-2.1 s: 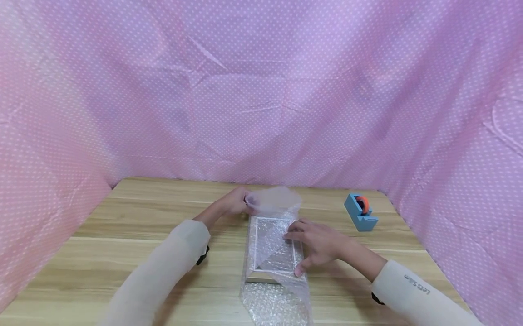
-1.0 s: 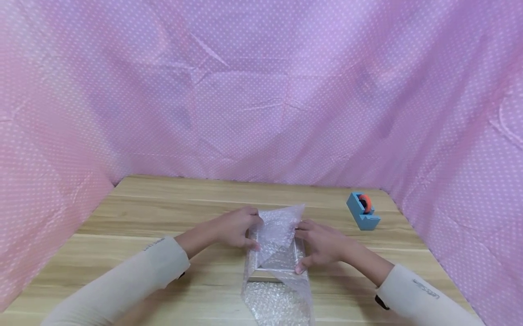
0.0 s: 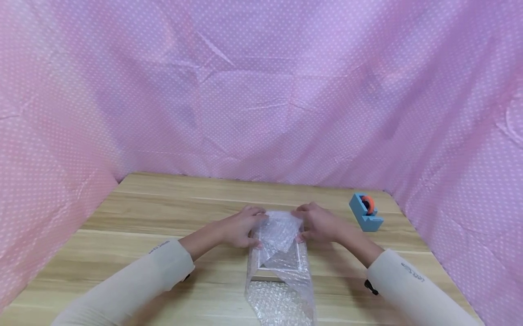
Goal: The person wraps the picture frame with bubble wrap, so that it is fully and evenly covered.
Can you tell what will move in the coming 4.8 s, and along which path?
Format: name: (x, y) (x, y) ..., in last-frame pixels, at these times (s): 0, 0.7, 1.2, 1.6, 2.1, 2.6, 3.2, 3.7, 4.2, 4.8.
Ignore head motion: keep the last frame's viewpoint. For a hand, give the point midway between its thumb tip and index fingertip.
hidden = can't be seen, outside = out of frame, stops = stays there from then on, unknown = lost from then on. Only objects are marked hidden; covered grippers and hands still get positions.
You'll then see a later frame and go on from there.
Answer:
clear bubble wrap sheet: (279, 265) (280, 265) (280, 266) (280, 266) (279, 266) (280, 265) (278, 249) stops
left hand: (264, 233) (264, 235) (268, 234) (269, 239) (269, 240) (268, 240) (269, 240) (268, 242) (269, 250) (268, 249)
right hand: (293, 227) (293, 230) (292, 232) (291, 235) (290, 233) (296, 269) (293, 281) (299, 259) (297, 257) (293, 253)

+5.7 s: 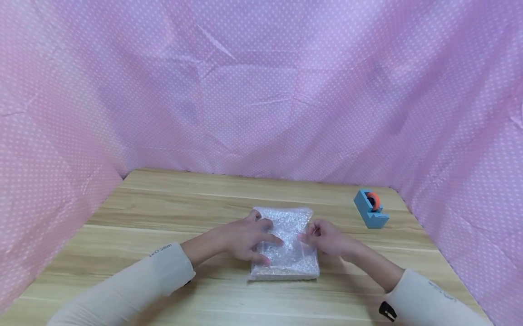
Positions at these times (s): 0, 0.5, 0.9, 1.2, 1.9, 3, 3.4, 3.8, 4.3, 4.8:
piece of clear tape: hidden hidden (381, 208) (380, 211) (381, 212) (382, 216) (382, 217) (382, 218) (383, 218) (383, 227)

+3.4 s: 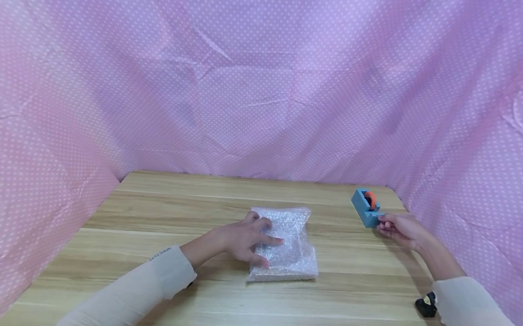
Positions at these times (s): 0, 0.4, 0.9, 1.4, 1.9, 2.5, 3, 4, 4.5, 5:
piece of clear tape: (379, 216) (379, 216) (380, 216) (380, 225) (346, 226) (293, 226) (278, 233) (279, 234) (280, 234) (283, 227)
right hand: (381, 222) (386, 227) (387, 227) (384, 234) (347, 233) (296, 231) (279, 240) (281, 238) (282, 238) (283, 230)

